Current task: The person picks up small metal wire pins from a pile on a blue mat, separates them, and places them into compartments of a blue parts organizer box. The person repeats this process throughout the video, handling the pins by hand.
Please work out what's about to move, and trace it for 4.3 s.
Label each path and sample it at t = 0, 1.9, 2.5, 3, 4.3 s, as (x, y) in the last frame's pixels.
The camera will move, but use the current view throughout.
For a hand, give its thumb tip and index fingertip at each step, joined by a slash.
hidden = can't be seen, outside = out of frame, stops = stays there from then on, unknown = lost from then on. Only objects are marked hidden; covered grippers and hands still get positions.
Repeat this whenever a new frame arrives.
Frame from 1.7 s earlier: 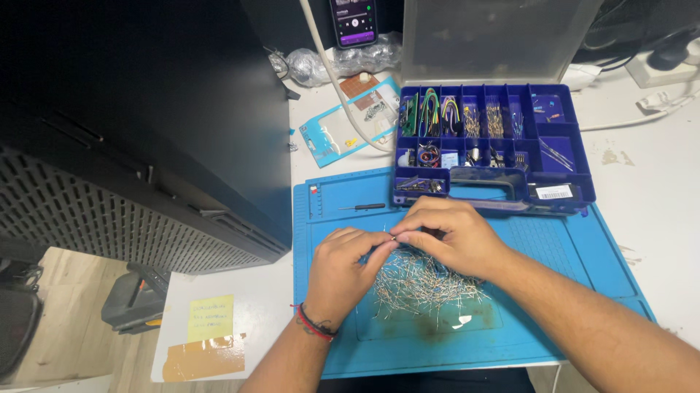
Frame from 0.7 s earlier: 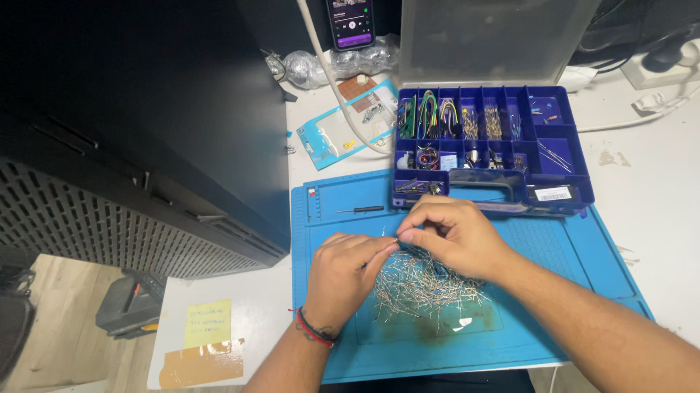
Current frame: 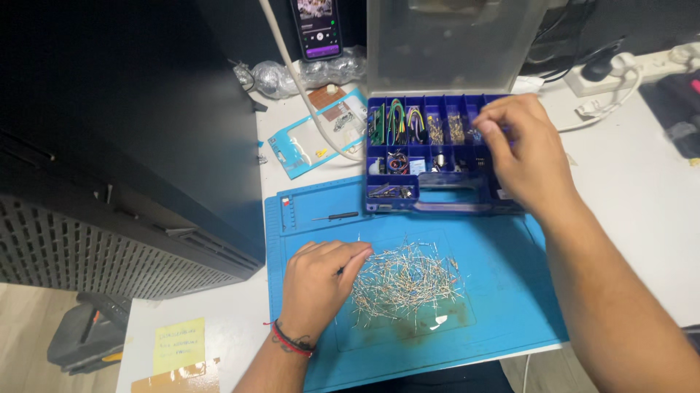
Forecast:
left hand: (367, 254)/(369, 253) (289, 385)/(279, 365) (346, 279)/(344, 267) (354, 273)/(347, 276) (366, 246)/(369, 236)
right hand: (486, 121)/(479, 124) (553, 324)/(546, 313) (376, 252)/(383, 252) (372, 252)/(374, 253) (378, 237)/(375, 236)

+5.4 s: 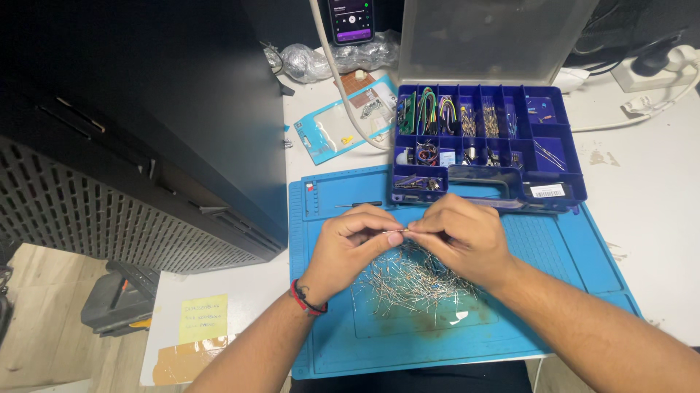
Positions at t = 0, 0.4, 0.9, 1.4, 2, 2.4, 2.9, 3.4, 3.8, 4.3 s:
thin metal wire pin: (404, 230) (403, 230) (402, 229) (401, 231) (400, 233) (399, 229) (402, 242) (401, 239) (425, 215) (451, 196)
left hand: (403, 238)/(403, 228) (399, 236)/(400, 228) (396, 233)/(397, 226) (396, 233)/(398, 228) (393, 231)/(395, 229) (393, 230)/(392, 224) (402, 247)/(402, 242) (403, 244)/(401, 243) (397, 237)/(396, 239) (392, 231)/(391, 230)
right hand: (406, 226)/(409, 229) (406, 228)/(410, 228) (406, 230)/(411, 231) (404, 233)/(408, 233) (404, 235)/(406, 233) (409, 230)/(409, 228) (404, 239)/(404, 234) (402, 237)/(406, 236) (429, 208)/(426, 211) (460, 180)/(451, 193)

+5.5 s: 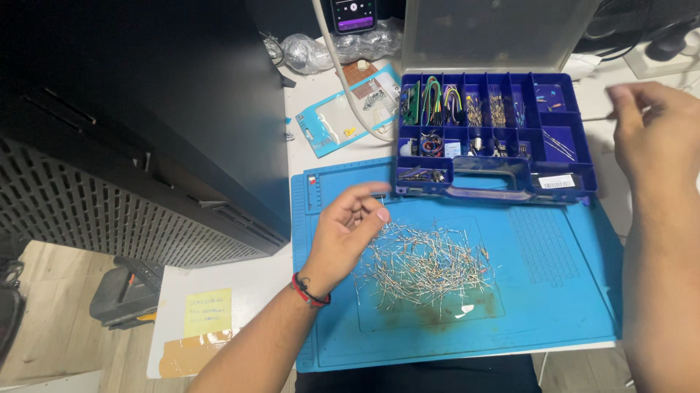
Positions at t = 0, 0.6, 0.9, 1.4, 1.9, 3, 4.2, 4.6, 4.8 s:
thin metal wire pin: (383, 204) (406, 220) (415, 229) (411, 238) (473, 193) hidden hidden hidden hidden
thin metal wire pin: hidden hidden hidden hidden hidden hidden hidden (419, 204) (485, 125)
left hand: (386, 211)/(389, 195) (400, 223)/(402, 213) (408, 235)/(411, 225) (409, 241)/(414, 231) (408, 234)/(412, 229) (410, 229)/(408, 222) (406, 230)/(408, 216) (401, 222)/(406, 207) (399, 220)/(404, 209)
right hand: (618, 88)/(612, 86) (440, 212)/(435, 205) (420, 227)/(418, 224) (416, 237)/(412, 237) (486, 189)/(484, 189) (622, 106)/(605, 88) (412, 252)/(410, 194) (416, 227)/(417, 177) (472, 151)/(492, 93)

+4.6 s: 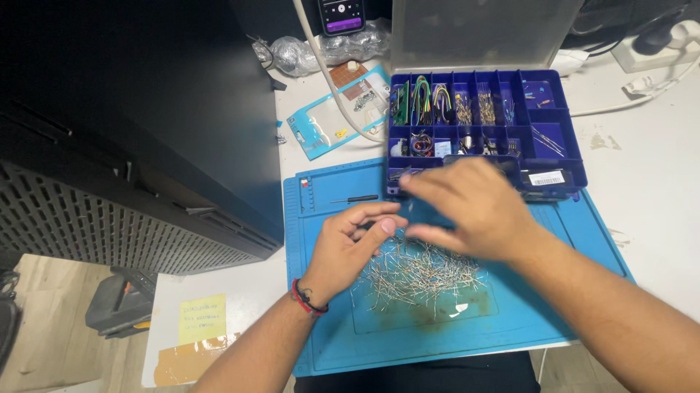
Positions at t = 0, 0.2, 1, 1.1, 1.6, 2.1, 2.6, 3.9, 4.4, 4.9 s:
thin metal wire pin: (410, 205) (474, 125) hidden hidden hidden hidden hidden hidden hidden hidden
left hand: (394, 224)/(399, 209) (391, 221)/(397, 211) (389, 220)/(395, 216) (388, 219)/(394, 216) (389, 219)/(395, 214) (388, 218)/(394, 213) (389, 218)/(394, 214) (389, 238)/(391, 236) (391, 229)/(398, 225) (391, 225)/(393, 219)
right hand: (408, 228)/(408, 179) (462, 151)/(480, 93) (521, 96)/(566, 72) (527, 94)/(566, 96) (486, 136)/(498, 85) (468, 148)/(491, 79) (444, 159)/(468, 74) (436, 227)/(425, 179) (408, 232)/(404, 217) (408, 224)/(408, 222)

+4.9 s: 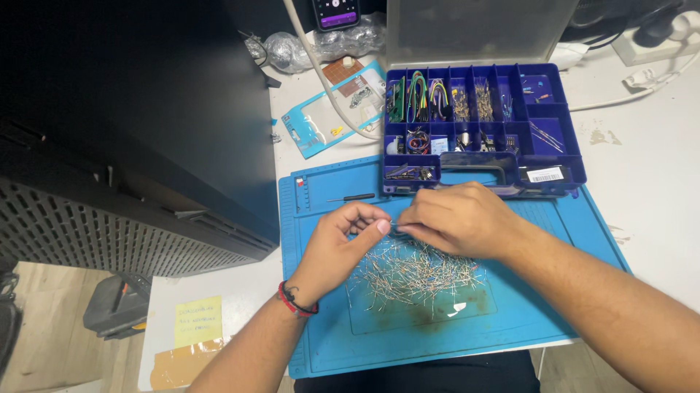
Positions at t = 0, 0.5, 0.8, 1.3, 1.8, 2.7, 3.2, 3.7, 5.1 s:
left hand: (387, 224)/(389, 217) (397, 237)/(395, 216) (394, 230)/(398, 225) (394, 231)/(397, 225) (390, 227)/(393, 222) (390, 228)/(398, 226) (389, 228)/(393, 223) (386, 223)/(388, 214) (383, 225)/(382, 209)
right hand: (404, 223)/(404, 220) (403, 222)/(406, 222) (403, 223)/(404, 222) (401, 227)/(403, 227) (404, 224)/(402, 222) (405, 226)/(403, 222) (403, 221)/(403, 221) (405, 213)/(404, 215) (523, 89)/(567, 37)

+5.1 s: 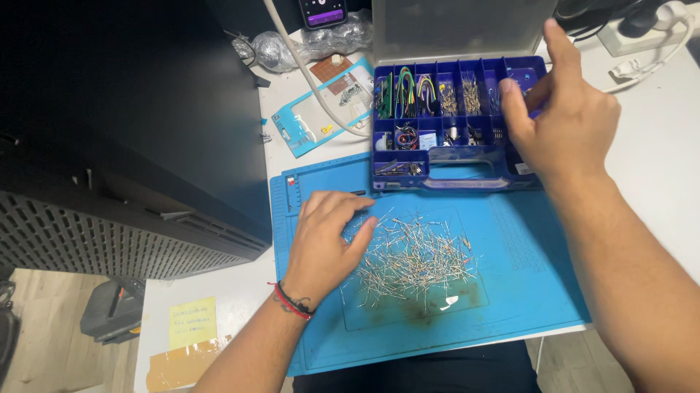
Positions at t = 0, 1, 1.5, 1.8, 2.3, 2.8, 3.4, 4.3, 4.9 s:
left hand: (373, 222)/(372, 207) (371, 229)/(368, 232) (378, 224)/(378, 227) (371, 219)/(381, 218) (384, 222)/(386, 217) (384, 227)/(386, 226) stops
right hand: (509, 83)/(550, 31) (406, 200)/(405, 197) (394, 220)/(401, 218) (400, 212)/(408, 217) (396, 214)/(399, 217) (395, 219)/(395, 223) (394, 223)/(403, 230) (395, 228)/(396, 231) (397, 224)/(397, 226)

